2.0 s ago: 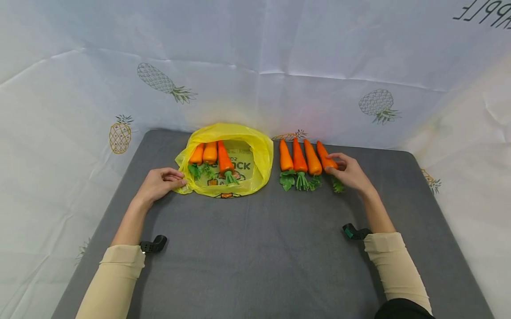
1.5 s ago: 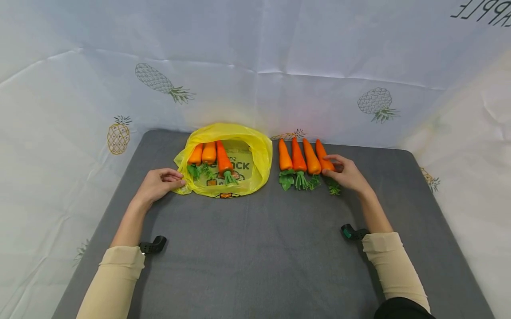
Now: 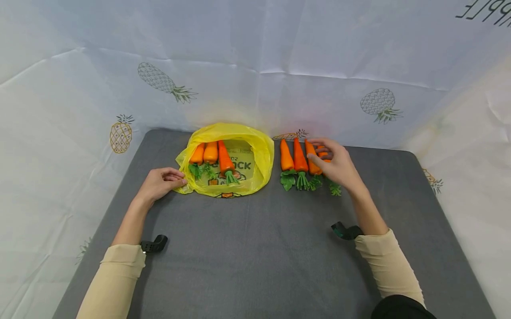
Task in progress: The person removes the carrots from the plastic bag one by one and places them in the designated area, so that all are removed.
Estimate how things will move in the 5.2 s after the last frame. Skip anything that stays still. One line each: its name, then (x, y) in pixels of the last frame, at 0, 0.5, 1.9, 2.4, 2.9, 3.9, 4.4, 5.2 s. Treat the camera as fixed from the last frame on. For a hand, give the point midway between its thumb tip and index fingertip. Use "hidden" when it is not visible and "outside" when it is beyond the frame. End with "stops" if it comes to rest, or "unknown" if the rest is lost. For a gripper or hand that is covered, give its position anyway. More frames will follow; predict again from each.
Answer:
red-orange toy carrot with green stems: (225, 159) (225, 159) (225, 160) (225, 160) (230, 158) (240, 158) (253, 160) (319, 148)
right hand: (309, 149) (275, 151) (220, 163) (216, 167) (222, 162) (233, 167) (250, 170) (318, 157)

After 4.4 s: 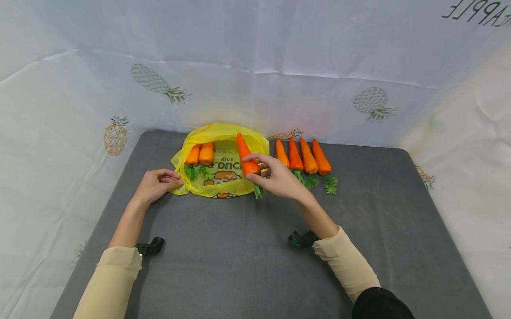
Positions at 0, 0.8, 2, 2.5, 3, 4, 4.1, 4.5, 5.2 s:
red-orange toy carrot with green stems: (248, 159) (312, 147) (335, 159) stops
right hand: (245, 169) (312, 155) (337, 163) (336, 166) (341, 160) (310, 149) (304, 147) (278, 145) (234, 147)

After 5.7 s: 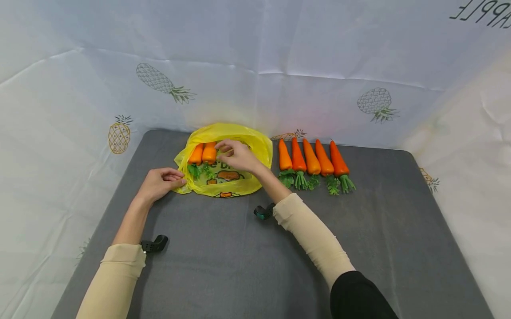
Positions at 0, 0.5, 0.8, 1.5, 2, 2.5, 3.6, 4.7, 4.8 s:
light orange toy carrot with green leaves: (209, 154) (209, 153) (214, 154) (220, 156) (222, 161) (234, 161) (334, 144) (352, 159) (352, 158)
right hand: (214, 154) (200, 156) (205, 162) (214, 167) (218, 175) (232, 178) (335, 151) (354, 163) (354, 164)

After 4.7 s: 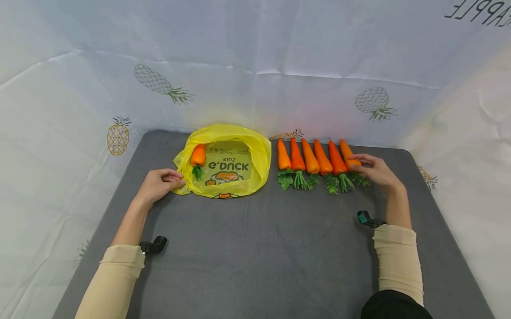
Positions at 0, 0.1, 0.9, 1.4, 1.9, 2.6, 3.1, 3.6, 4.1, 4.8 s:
right hand: (352, 162) (353, 163) (356, 162) (355, 152) (324, 147) (275, 147) (246, 146) (219, 150) (198, 156) (190, 158)

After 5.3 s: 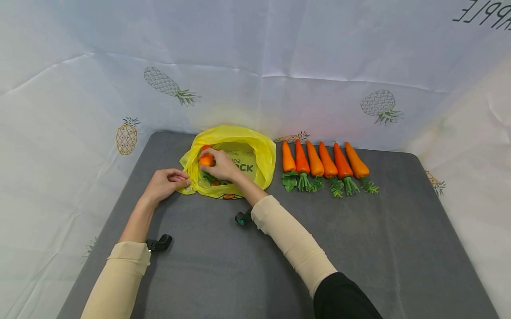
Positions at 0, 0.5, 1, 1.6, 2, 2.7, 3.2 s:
bright orange toy carrot with green leaves: (207, 158) (212, 160) (215, 162) (231, 169) (249, 170) (278, 181) (288, 205)
right hand: (197, 162) (203, 164) (209, 168) (227, 178) (245, 179) (276, 192) (287, 216)

